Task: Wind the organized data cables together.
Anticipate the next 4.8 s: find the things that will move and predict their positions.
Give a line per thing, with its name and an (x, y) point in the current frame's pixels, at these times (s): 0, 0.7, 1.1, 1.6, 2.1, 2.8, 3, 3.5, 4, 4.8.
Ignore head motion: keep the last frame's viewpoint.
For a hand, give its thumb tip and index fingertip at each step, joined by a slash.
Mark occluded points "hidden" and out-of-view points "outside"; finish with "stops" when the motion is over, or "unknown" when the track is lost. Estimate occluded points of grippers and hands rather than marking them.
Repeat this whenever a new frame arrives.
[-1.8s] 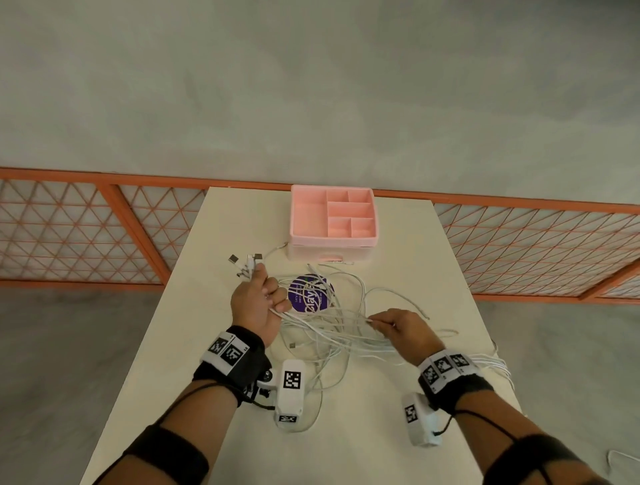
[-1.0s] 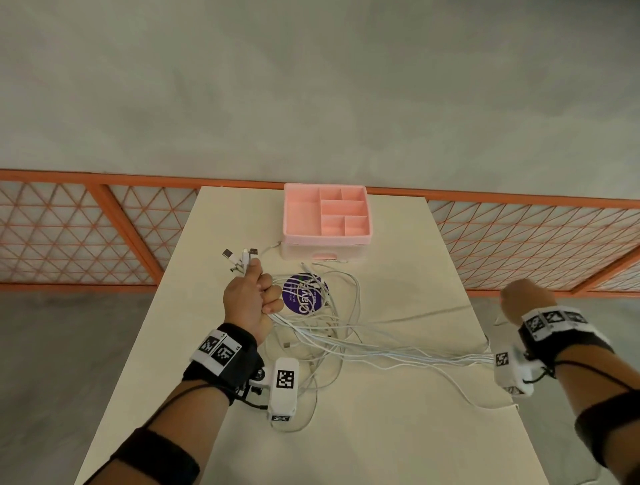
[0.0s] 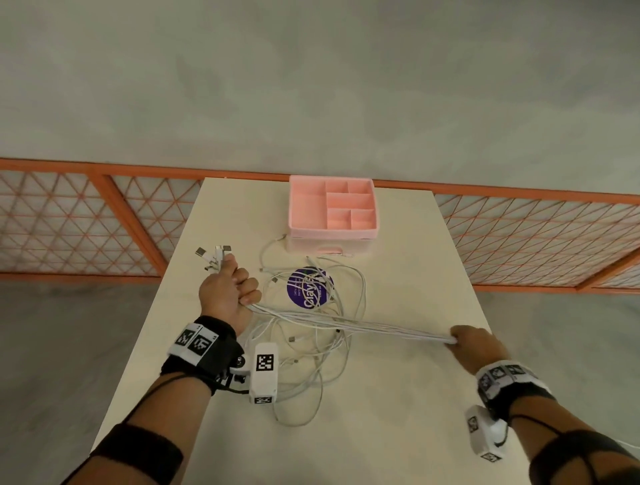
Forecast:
bundle of white data cables: (335, 323) (329, 381) (303, 387) (312, 371) (305, 336) (315, 320) (328, 345) (318, 341) (324, 344) (331, 353)
left hand: (232, 256)/(233, 272) (272, 302)/(265, 317) (270, 311)/(261, 326) (274, 292)/(279, 306) (289, 260)/(302, 278) (244, 255)/(254, 267) (268, 259)/(270, 279) (307, 266)/(307, 272) (297, 264)/(300, 265) (298, 274)/(302, 280)
right hand: (445, 338)/(453, 347) (356, 321)/(352, 321) (311, 348)/(303, 338) (320, 307)/(320, 314) (295, 263)/(304, 274) (340, 319)/(340, 320) (352, 303)/(345, 304) (326, 268)/(323, 261) (344, 262)/(334, 245) (372, 260)/(358, 260)

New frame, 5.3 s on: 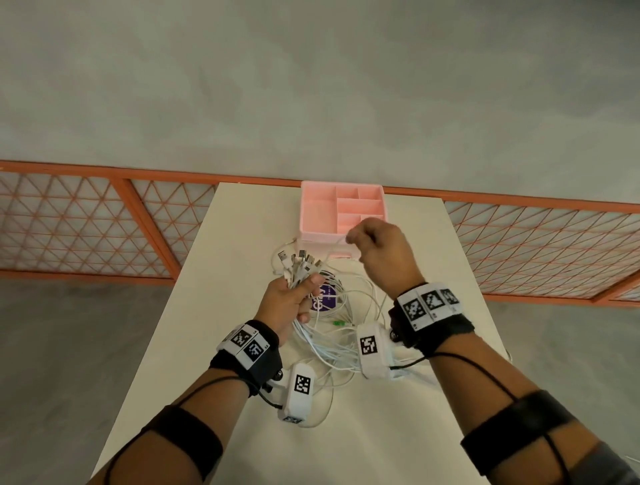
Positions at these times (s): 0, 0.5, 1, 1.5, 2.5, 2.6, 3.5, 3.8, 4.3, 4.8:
bundle of white data cables: (335, 355) (347, 355) (335, 358) (352, 369) (359, 365) (361, 362) (348, 319) (357, 323) (358, 388) (353, 384)
left hand: (317, 277)/(320, 282) (322, 279)/(322, 282) (323, 285)/(322, 290) (292, 306)/(292, 311) (286, 277)/(292, 294) (289, 268)/(294, 287) (273, 241)/(281, 260) (264, 246)/(273, 264) (301, 305)/(293, 321) (299, 306)/(291, 319)
right hand: (354, 233)/(347, 241) (402, 230)/(390, 232) (340, 276)/(341, 290) (448, 192)/(432, 191) (526, 309)/(527, 309) (498, 330)/(517, 330) (376, 334)/(390, 348) (448, 344)/(458, 357) (489, 391)/(494, 389) (425, 314)/(422, 313)

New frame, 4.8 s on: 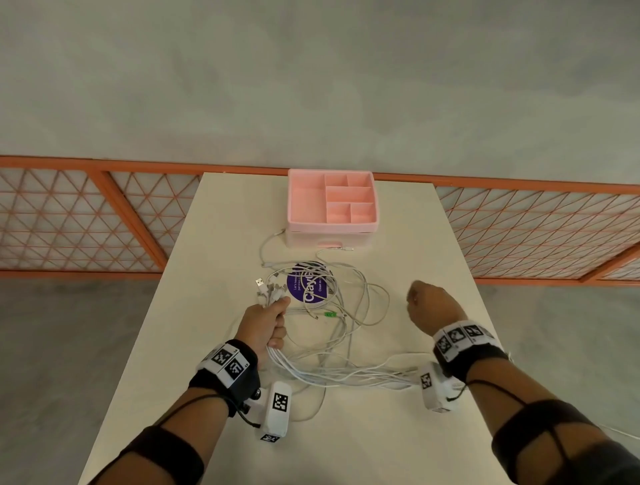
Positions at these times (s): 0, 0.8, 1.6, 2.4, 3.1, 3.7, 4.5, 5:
bundle of white data cables: (345, 377) (332, 348) (349, 367) (338, 323) (350, 333) (316, 321) (318, 334) (325, 332)
left hand: (288, 299)/(280, 313) (314, 265)/(322, 273) (300, 276)/(308, 287) (251, 263)/(260, 264) (269, 259)/(282, 263) (310, 267)/(319, 280) (318, 290)/(327, 292) (315, 258)/(329, 273)
right hand: (416, 303)/(413, 302) (340, 229)/(338, 230) (444, 214)/(445, 208) (400, 286)/(395, 296) (458, 316)/(452, 320) (309, 257)/(307, 237) (303, 262)/(299, 249) (294, 280)/(309, 243)

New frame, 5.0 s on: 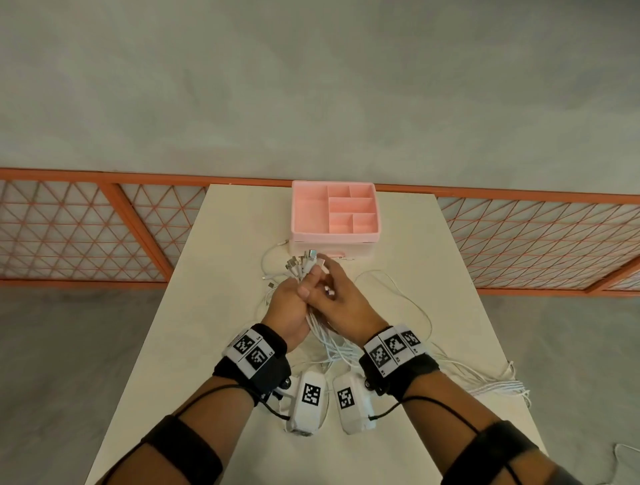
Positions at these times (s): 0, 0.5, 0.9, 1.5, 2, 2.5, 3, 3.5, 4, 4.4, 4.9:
bundle of white data cables: (328, 340) (309, 310) (309, 312) (311, 310) (310, 301) (310, 306) (322, 325) (350, 332) (348, 363) (322, 366) (303, 363)
left hand: (318, 267)/(331, 282) (308, 273)/(288, 257) (311, 271)/(301, 256) (310, 266)/(302, 268) (315, 267)/(313, 269) (320, 280)/(318, 301) (280, 271)/(282, 280) (263, 273)/(262, 281) (272, 288)/(266, 302) (279, 297)/(268, 315) (273, 300)/(262, 321)
right hand: (298, 289)/(313, 253) (301, 317)/(307, 323) (303, 324)/(306, 330) (306, 324)/(321, 334) (312, 309)/(319, 309) (304, 314)/(314, 311) (336, 334)/(345, 340) (475, 343)/(481, 350) (456, 406)/(456, 371) (347, 296)/(338, 300) (326, 292)/(325, 286)

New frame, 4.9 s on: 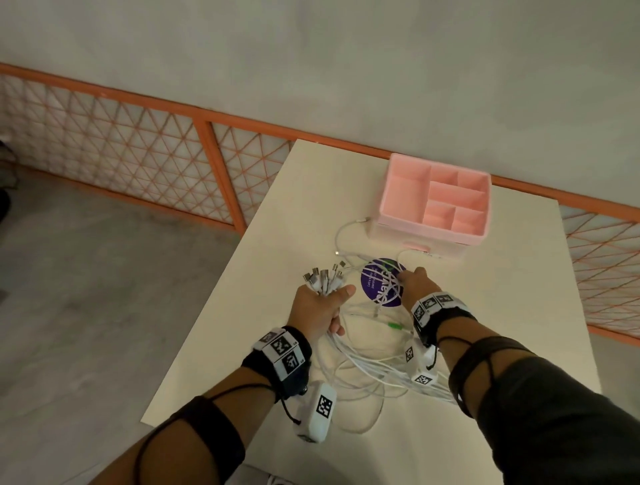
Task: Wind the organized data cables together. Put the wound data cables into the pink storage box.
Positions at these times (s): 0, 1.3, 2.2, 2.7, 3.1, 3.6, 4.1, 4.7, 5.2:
bundle of white data cables: (372, 368) (402, 348) (403, 349) (414, 363) (417, 359) (409, 362) (418, 377) (421, 384) (425, 383)
left hand: (351, 289)/(336, 309) (409, 262)/(393, 283) (359, 239)/(361, 272) (426, 270)/(419, 274) (409, 263)/(407, 267) (406, 267)/(407, 272) (387, 275)/(384, 280) (390, 278)/(387, 283) (383, 265)/(390, 277)
right hand: (402, 288)/(400, 280) (425, 257)/(415, 251) (432, 328)/(427, 332) (430, 289)/(419, 296) (514, 258)/(500, 233) (444, 254)/(434, 264) (528, 257)/(550, 234) (562, 218)/(542, 228) (619, 289)/(590, 277)

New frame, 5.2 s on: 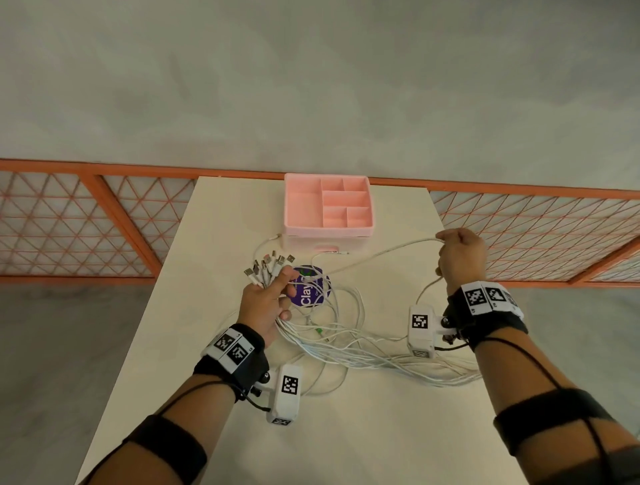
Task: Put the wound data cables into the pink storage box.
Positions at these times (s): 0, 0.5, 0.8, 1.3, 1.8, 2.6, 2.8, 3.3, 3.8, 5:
bundle of white data cables: (345, 357) (351, 346) (315, 305) (339, 319) (363, 354) (303, 376) (302, 378) (305, 380) (323, 377) (272, 357)
left hand: (286, 266)/(297, 276) (288, 249)/(290, 272) (285, 224)/(289, 247) (240, 235)/(247, 256) (295, 281)/(289, 300) (303, 325)/(309, 333) (299, 328)/(310, 332) (301, 344)/(310, 341) (306, 302)/(298, 324) (227, 305)/(233, 313)
right hand: (455, 239)/(438, 236) (392, 278)/(404, 270) (302, 317)/(316, 328) (395, 343)/(403, 351) (469, 329)/(473, 332) (282, 296)/(283, 285) (275, 308)/(278, 287) (292, 310)/(284, 299) (281, 352)/(288, 342) (257, 298)/(249, 300)

